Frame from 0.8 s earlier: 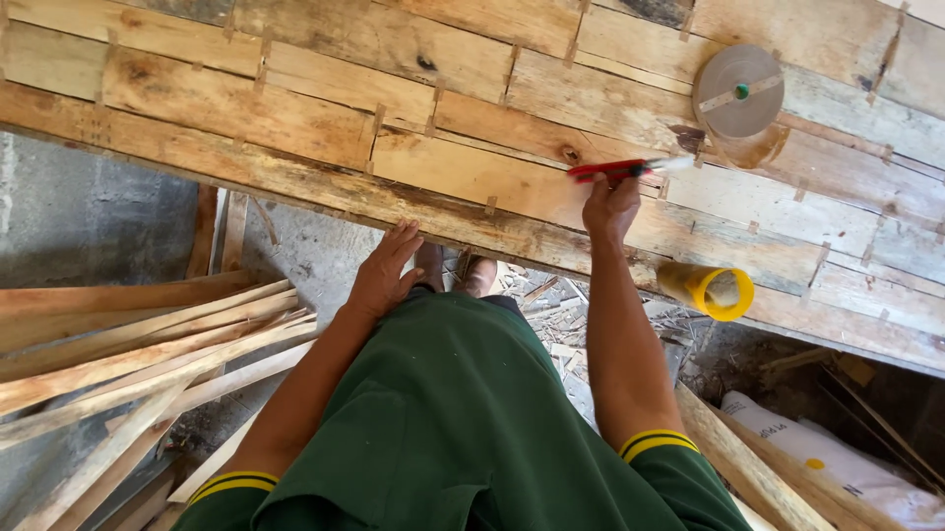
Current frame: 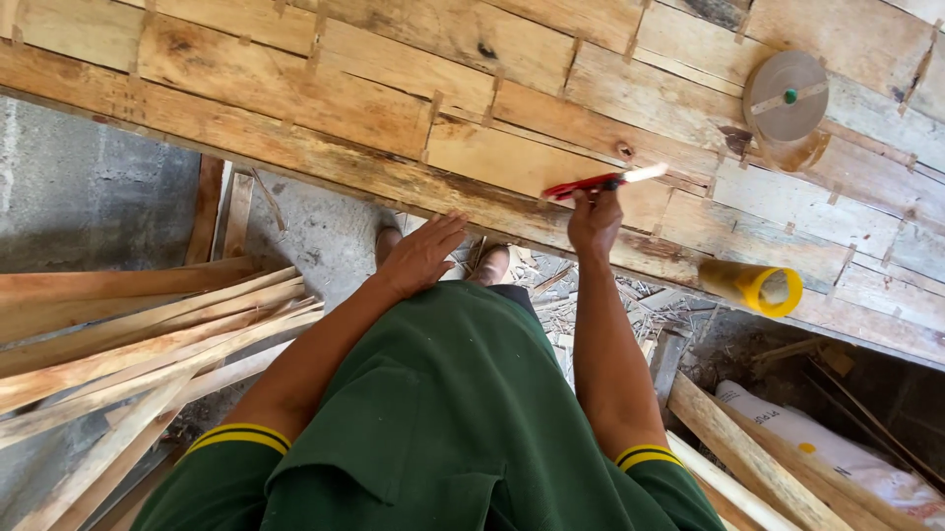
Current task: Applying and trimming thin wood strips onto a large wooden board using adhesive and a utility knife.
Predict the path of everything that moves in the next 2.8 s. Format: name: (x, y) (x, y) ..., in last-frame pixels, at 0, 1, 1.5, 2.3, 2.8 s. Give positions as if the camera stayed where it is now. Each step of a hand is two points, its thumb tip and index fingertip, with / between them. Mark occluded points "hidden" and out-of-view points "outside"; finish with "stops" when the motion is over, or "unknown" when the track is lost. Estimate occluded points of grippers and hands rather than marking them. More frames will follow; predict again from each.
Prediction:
red utility knife: (602, 181) (481, 133) (499, 140) (525, 141) (525, 141)
left hand: (451, 266)/(463, 231) (381, 209)/(383, 151) (383, 209)/(377, 151) (386, 243)/(364, 247) (381, 255)/(382, 255)
right hand: (574, 192)/(582, 190) (474, 146)/(484, 147) (486, 157)/(499, 153) (520, 186)/(530, 178) (501, 299)/(505, 308)

